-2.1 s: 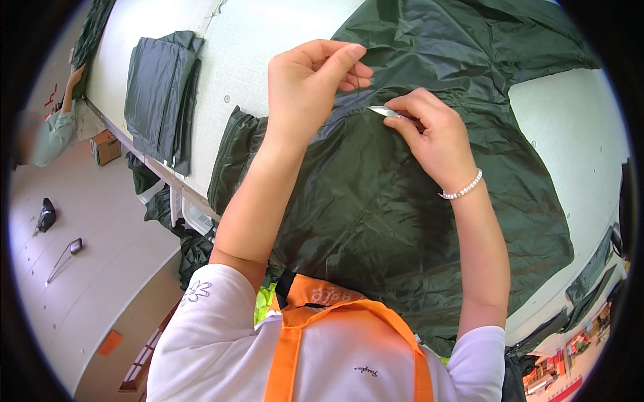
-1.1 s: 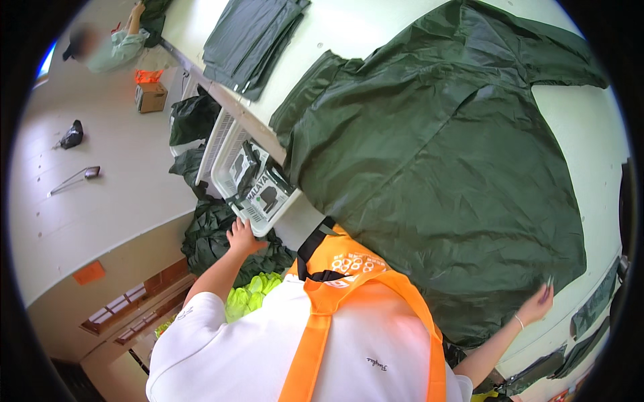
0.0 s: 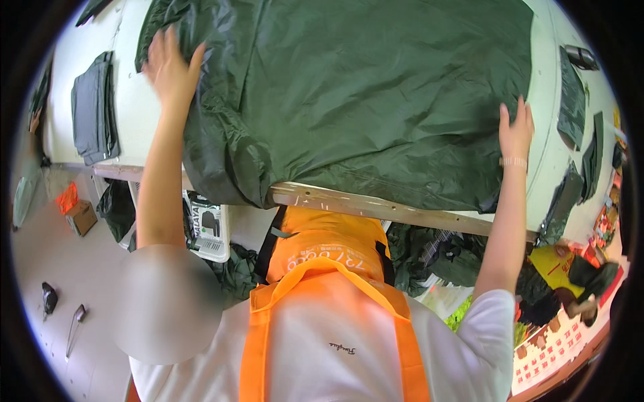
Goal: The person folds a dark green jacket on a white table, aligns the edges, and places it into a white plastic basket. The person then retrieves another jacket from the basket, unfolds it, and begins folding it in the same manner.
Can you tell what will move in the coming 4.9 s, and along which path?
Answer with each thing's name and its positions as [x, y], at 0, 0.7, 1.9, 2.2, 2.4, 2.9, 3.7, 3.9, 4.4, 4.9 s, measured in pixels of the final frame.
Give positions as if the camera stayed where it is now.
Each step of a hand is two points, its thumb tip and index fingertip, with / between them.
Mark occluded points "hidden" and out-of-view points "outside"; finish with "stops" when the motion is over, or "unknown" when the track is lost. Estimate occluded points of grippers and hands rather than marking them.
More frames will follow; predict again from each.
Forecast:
dark green jacket: [347, 90] [372, 74] [348, 78] [357, 83] [355, 91] [345, 87] [343, 54] [341, 58] [341, 67] [341, 74]
small pink thread snips: [529, 161] [529, 161] [529, 161] [529, 161] [529, 161] [529, 161] [529, 161] [529, 161] [523, 150] [519, 105]
left hand: [203, 48]/[170, 31] [181, 163]/[187, 157] [196, 132]/[170, 126] [194, 124]/[169, 120] [181, 164]/[160, 165] [154, 185]/[170, 181] [172, 118]/[169, 116] [171, 111]/[164, 120] [287, 82]/[295, 62] [318, 64]/[313, 48]
right hand: [504, 109]/[523, 101] [533, 195]/[524, 190] [485, 181]/[497, 177] [513, 175]/[519, 169] [480, 212]/[499, 199] [510, 218]/[511, 212] [503, 145]/[502, 155] [500, 148]/[501, 158] [520, 146]/[524, 142] [524, 100]/[518, 94]

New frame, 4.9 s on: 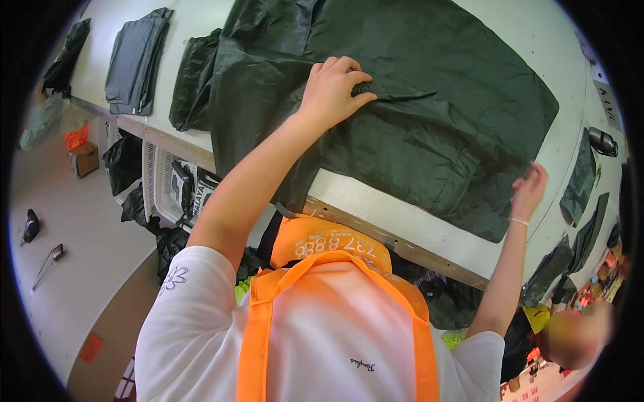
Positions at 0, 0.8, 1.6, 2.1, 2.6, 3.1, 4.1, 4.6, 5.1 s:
dark green jacket: [377, 106] [374, 124] [373, 122] [370, 120] [371, 113] [361, 94] [380, 88] [388, 96] [383, 90]
small pink thread snips: [527, 175] [395, 74] [370, 77] [371, 76] [531, 221] [517, 251] stops
left hand: [366, 97]/[365, 81] [364, 87]/[363, 78] [365, 75]/[359, 71] [363, 67]/[356, 67] [214, 206]/[204, 212] [246, 175]/[250, 175] [257, 112]/[248, 96] [346, 98]/[360, 71] [290, 109]/[297, 66]
right hand: [533, 171]/[530, 164] [393, 86]/[397, 75] [378, 90]/[383, 86] [382, 87]/[381, 86] [529, 216]/[532, 217] [461, 222]/[469, 214] [501, 205]/[523, 182] [533, 207]/[521, 203] [497, 189]/[516, 168]

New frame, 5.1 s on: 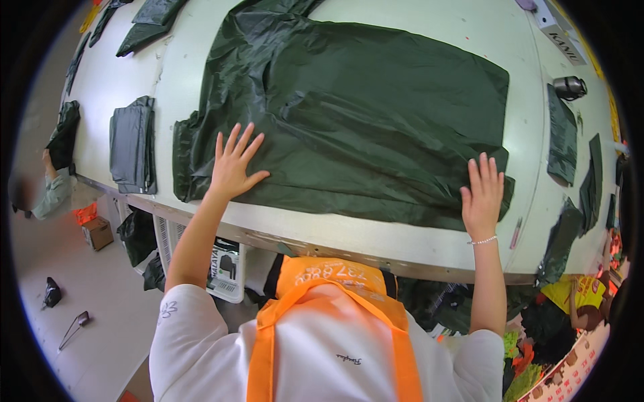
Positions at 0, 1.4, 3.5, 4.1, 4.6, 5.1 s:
dark green jacket: [347, 131] [339, 154] [354, 169] [355, 175] [349, 163] [354, 161]
left hand: [268, 172]/[264, 135] [232, 192]/[224, 171] [307, 190]/[287, 152] [242, 152]/[225, 126] [403, 205]/[421, 169] [413, 165]/[417, 151]
right hand: [468, 187]/[477, 161] [445, 219]/[450, 196] [522, 180]/[517, 183] [482, 190]/[486, 171] [487, 183]/[516, 186] [462, 187]/[486, 166]

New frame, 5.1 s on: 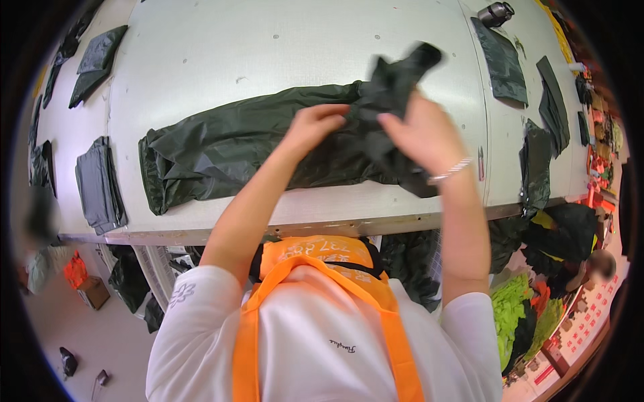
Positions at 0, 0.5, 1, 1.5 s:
dark green jacket: [297, 141] [281, 140] [271, 139] [253, 138]
left hand: [341, 119]/[345, 107] [288, 112]/[298, 121] [288, 135]/[287, 123] [262, 138]/[264, 128]
right hand: [389, 119]/[411, 95] [352, 91]/[349, 71] [337, 76]/[334, 61] [321, 67]/[321, 65]

